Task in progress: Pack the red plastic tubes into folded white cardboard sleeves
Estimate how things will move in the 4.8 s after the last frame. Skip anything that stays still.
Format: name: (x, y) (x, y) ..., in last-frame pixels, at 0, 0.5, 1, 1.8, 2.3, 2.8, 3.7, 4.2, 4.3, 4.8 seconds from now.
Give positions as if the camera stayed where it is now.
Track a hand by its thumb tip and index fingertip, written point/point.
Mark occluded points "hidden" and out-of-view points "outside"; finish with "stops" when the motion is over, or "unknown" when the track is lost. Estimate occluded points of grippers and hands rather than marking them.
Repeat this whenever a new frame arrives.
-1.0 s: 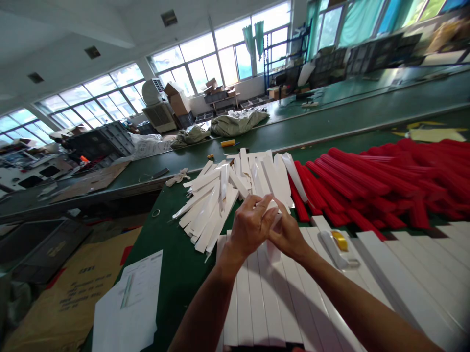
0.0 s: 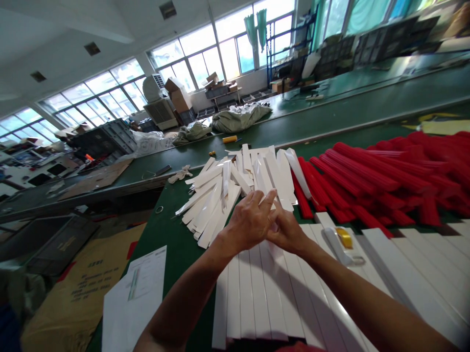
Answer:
white cardboard sleeve: (275, 238) (268, 231) (262, 228) (267, 231) (293, 232) (287, 231) (283, 224) (277, 225) (277, 227) (275, 223)
left hand: (277, 211)/(276, 191) (269, 208)/(270, 188) (264, 208)/(269, 194) (272, 218)/(271, 195) (284, 216)/(290, 198) (277, 208)/(282, 193) (282, 209)/(281, 199) (284, 209)/(284, 198) (285, 209)/(280, 192) (282, 213)/(274, 189)
right hand: (260, 227)/(259, 207) (256, 225)/(257, 198) (257, 224)/(263, 204) (259, 226)/(268, 196) (307, 232)/(307, 209) unknown

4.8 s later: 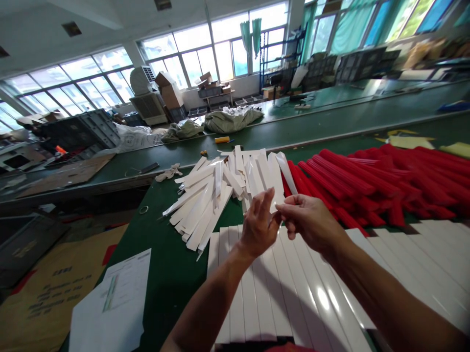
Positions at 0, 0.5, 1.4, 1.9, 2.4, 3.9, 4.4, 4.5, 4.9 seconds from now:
white cardboard sleeve: (275, 223) (270, 218) (181, 319) (191, 309) (193, 278) stops
white cardboard sleeve: hidden hidden (214, 211) (262, 208) (262, 236) (264, 205) (266, 211) (268, 214) (266, 224)
left hand: (277, 213)/(272, 190) (287, 224)/(266, 200) (198, 262)/(195, 260) (209, 240)/(203, 237) (283, 242)/(264, 202) (278, 221)/(261, 205) (283, 223)/(259, 205) (284, 224)/(259, 205) (284, 225)/(253, 203)
right hand: (275, 204)/(283, 205) (267, 231)/(273, 229) (205, 227)/(205, 228) (263, 214)/(257, 206) (272, 216)/(264, 201) unknown

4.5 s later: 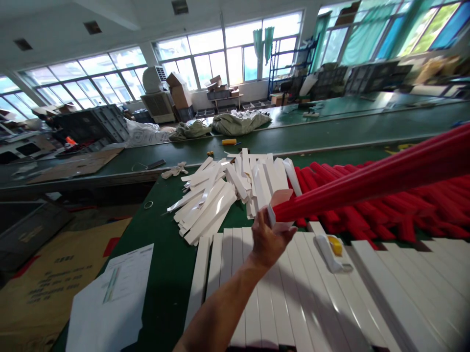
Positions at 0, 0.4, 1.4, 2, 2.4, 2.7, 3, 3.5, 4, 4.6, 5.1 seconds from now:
white cardboard sleeve: (279, 217) (280, 226) (268, 228) (272, 231) (272, 234) (276, 238) (284, 239) (288, 230) (290, 236) (283, 235) (286, 231)
red plastic tube: hidden (286, 204) (268, 212) hidden hidden hidden hidden hidden hidden hidden hidden
left hand: (296, 228)/(270, 207) (296, 229)/(266, 204) (260, 211)/(259, 201) (273, 218)/(272, 198) (277, 216)/(280, 203) (274, 220)/(284, 205) (274, 216)/(285, 204) (270, 215)/(285, 203) (273, 219)/(288, 207) (276, 220)/(283, 205) (282, 222)/(281, 192)

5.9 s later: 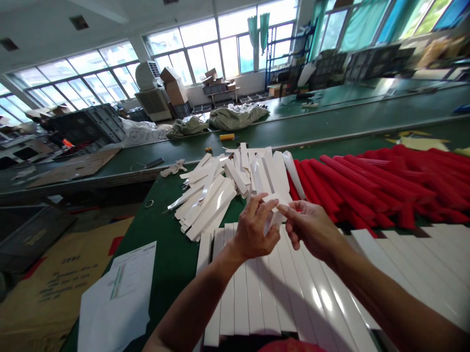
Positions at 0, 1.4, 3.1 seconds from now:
white cardboard sleeve: (274, 217) (189, 293) (216, 248)
white cardboard sleeve: hidden (220, 203) (278, 217)
left hand: (276, 225)/(279, 203) (202, 247)/(199, 243) (297, 226)/(278, 184)
right hand: (280, 206)/(285, 211) (210, 204)/(216, 206) (271, 241)/(268, 222)

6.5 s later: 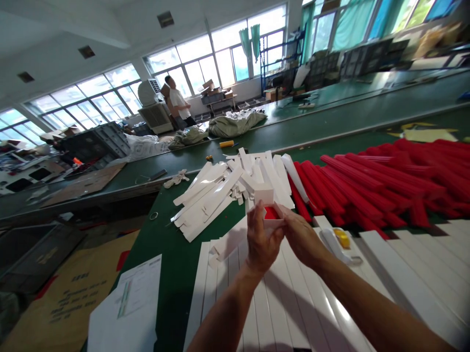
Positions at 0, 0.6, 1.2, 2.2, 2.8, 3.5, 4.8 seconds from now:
white cardboard sleeve: (270, 227) (270, 230) (267, 232) (268, 243) (275, 237) (276, 243) (274, 219)
left hand: (285, 228)/(261, 203) (264, 216)/(258, 200) (266, 224)/(265, 202) (272, 226)/(280, 208) (272, 223)/(283, 206) (273, 228)/(284, 211) (277, 223)/(275, 201)
right hand: (283, 210)/(267, 206) (269, 209)/(267, 203) (268, 232)/(271, 202) (258, 231)/(263, 201) (305, 231)/(304, 211) (351, 250)/(358, 252) (282, 219)/(285, 222)

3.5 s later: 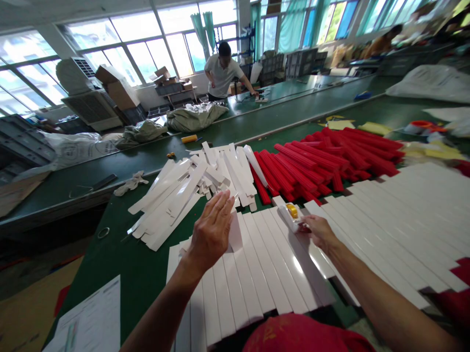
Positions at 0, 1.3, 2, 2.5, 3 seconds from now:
white cardboard sleeve: (234, 230) (231, 207) (233, 218) (196, 247) (145, 309)
white cardboard sleeve: (188, 240) (188, 240) (188, 240) (188, 240) (199, 230)
left hand: (232, 216)/(239, 198) (235, 210)/(230, 190) (236, 228)/(234, 202) (197, 217)/(174, 201) (156, 259)/(152, 257)
right hand: (298, 219)/(303, 219) (237, 205)/(241, 208) (236, 206)/(244, 207) (229, 228)/(227, 220) (205, 227)/(198, 225)

